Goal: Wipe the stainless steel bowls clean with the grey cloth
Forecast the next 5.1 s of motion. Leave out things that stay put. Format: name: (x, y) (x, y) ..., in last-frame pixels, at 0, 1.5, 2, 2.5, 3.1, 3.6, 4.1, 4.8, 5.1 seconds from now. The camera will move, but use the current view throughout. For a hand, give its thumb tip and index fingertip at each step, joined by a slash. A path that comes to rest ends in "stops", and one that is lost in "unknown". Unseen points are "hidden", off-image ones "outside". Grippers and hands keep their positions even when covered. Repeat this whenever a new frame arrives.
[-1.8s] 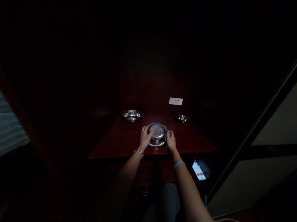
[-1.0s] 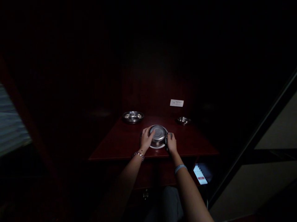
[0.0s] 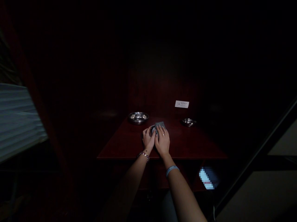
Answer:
deep stainless steel bowl: (155, 133) (158, 136) (158, 137) (159, 137) (160, 137) stops
grey cloth: (160, 127) (167, 131) stops
right hand: (157, 135)/(156, 127) (169, 134)/(169, 130) (167, 134)/(167, 130) (168, 134)/(168, 130) (169, 134)/(169, 131) (169, 134)/(169, 131) (170, 134)/(170, 130) (170, 135)/(170, 130) (172, 135)/(171, 130)

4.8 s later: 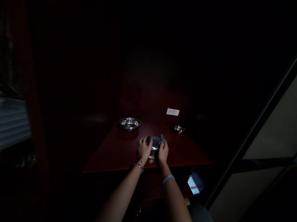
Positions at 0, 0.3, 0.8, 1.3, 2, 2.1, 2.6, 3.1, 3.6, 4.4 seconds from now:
grey cloth: (162, 141) (162, 141) (165, 141) (166, 145) stops
left hand: (151, 141)/(148, 138) (151, 141)/(148, 138) (151, 142)/(149, 137) (153, 141)/(152, 136) stops
right hand: (163, 143)/(163, 138) (165, 143)/(164, 138) (167, 142)/(165, 139) (169, 142)/(164, 144) (170, 143)/(165, 142) stops

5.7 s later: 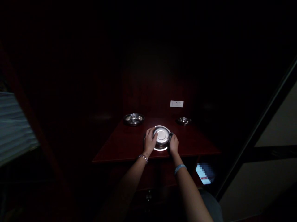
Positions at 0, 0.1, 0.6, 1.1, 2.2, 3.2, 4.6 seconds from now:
deep stainless steel bowl: (161, 138) (162, 138) (161, 138) (161, 137) (160, 135) (156, 135) (163, 133)
left hand: (156, 134)/(156, 128) (156, 133)/(156, 128) (156, 133)/(156, 128) (156, 133)/(157, 128) (155, 132)/(154, 127) (145, 132)/(148, 132) unknown
right hand: (174, 135)/(169, 135) (174, 135)/(170, 135) (174, 135)/(170, 135) (174, 135)/(170, 134) (172, 134)/(170, 132) (167, 135)/(167, 135) (173, 136)/(171, 137)

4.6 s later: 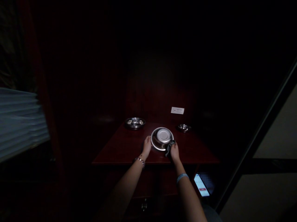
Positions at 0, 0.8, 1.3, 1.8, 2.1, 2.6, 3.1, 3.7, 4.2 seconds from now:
grey cloth: (170, 147) (169, 148) (171, 148) (172, 148) (172, 147) (172, 147) (171, 147) (172, 142) (173, 141)
right hand: (172, 142)/(171, 142) (171, 141)/(169, 141) (173, 140)/(170, 141) (174, 140)/(171, 141) (174, 140)/(171, 141) (174, 140)/(171, 142) (173, 140)/(171, 141) (174, 142)/(174, 138) (175, 142)/(175, 138)

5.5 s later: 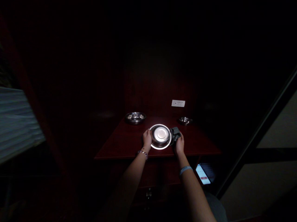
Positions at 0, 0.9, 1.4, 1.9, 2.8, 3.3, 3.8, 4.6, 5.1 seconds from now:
grey cloth: (175, 134) (170, 133) (161, 126) (157, 127) (159, 127) (154, 128) (164, 128) (161, 141) (151, 135)
right hand: (179, 135)/(178, 131) (173, 133)/(173, 127) (160, 138)/(158, 129) (158, 130)/(157, 124) (159, 136)/(157, 127) (152, 137)/(150, 130) (165, 128)/(164, 125) (156, 150)/(162, 139) (154, 148)/(149, 136)

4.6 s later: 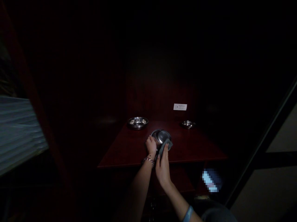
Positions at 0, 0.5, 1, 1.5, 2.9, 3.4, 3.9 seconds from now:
grey cloth: (165, 146) (154, 141) (155, 133) (173, 132) (176, 141) stops
right hand: (160, 156)/(166, 145) (158, 154)/(153, 142) (155, 139)/(153, 133) (173, 133)/(173, 130) (184, 140)/(179, 139) (180, 138)/(176, 137) (176, 138)/(174, 138)

